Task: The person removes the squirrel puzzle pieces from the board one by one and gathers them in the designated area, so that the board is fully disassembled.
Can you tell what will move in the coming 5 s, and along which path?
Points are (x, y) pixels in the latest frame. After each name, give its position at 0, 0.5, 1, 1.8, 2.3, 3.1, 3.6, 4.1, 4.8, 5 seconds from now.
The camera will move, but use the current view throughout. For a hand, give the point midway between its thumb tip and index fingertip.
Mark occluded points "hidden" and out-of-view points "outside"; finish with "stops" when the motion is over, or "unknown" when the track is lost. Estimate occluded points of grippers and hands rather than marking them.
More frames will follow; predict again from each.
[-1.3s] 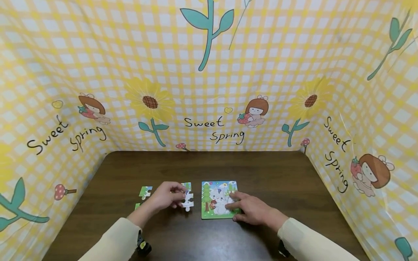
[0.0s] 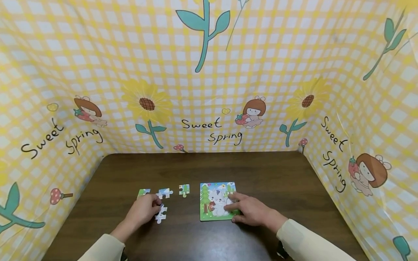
white and green puzzle piece with tail tip: (229, 200) (229, 200) (229, 200) (230, 200) (231, 199) (231, 199) (211, 196) (172, 212) (186, 207) (186, 207)
left hand: (155, 205) (186, 196) (214, 194) (220, 194) (221, 193) (221, 192) (204, 191) (166, 206) (178, 202) (177, 202)

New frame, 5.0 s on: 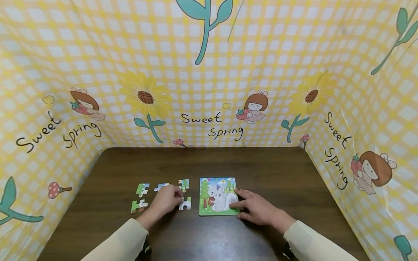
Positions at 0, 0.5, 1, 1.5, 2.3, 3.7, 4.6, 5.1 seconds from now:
green and brown corner puzzle piece: (206, 206) (206, 206) (206, 206) (208, 207) (208, 207) (142, 231) (132, 232) (131, 233)
left hand: (177, 198) (183, 195) (202, 201) (203, 203) (202, 199) (140, 220) (129, 221) (138, 211)
right hand: (226, 209) (226, 209) (215, 212) stops

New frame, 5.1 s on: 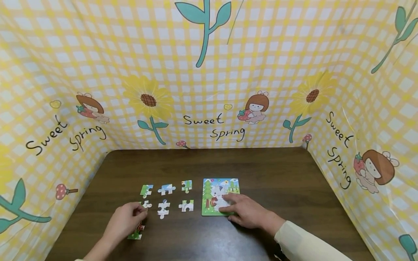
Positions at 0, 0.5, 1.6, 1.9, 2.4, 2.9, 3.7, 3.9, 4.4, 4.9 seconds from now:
white puzzle piece with squirrel body: (219, 207) (219, 207) (223, 208) (223, 207) (221, 207) (210, 208) (166, 228) (163, 230) (160, 231) (159, 231)
left hand: (142, 212) (201, 203) (216, 202) (215, 200) (216, 203) (206, 201) (165, 219) (162, 221) (159, 223) (158, 223)
right hand: (216, 213) (219, 212) (228, 212) stops

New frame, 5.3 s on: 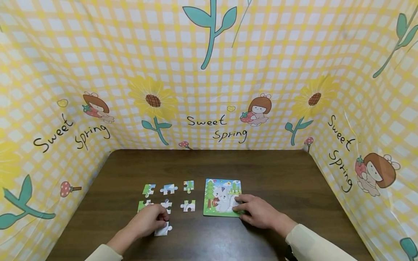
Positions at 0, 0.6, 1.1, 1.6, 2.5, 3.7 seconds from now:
green and white corner puzzle piece: (233, 208) (233, 208) (233, 208) (234, 208) (234, 206) (193, 220)
left hand: (160, 221) (190, 205) (222, 203) (226, 205) (227, 199) (187, 210)
right hand: (229, 211) (230, 211) (233, 203) stops

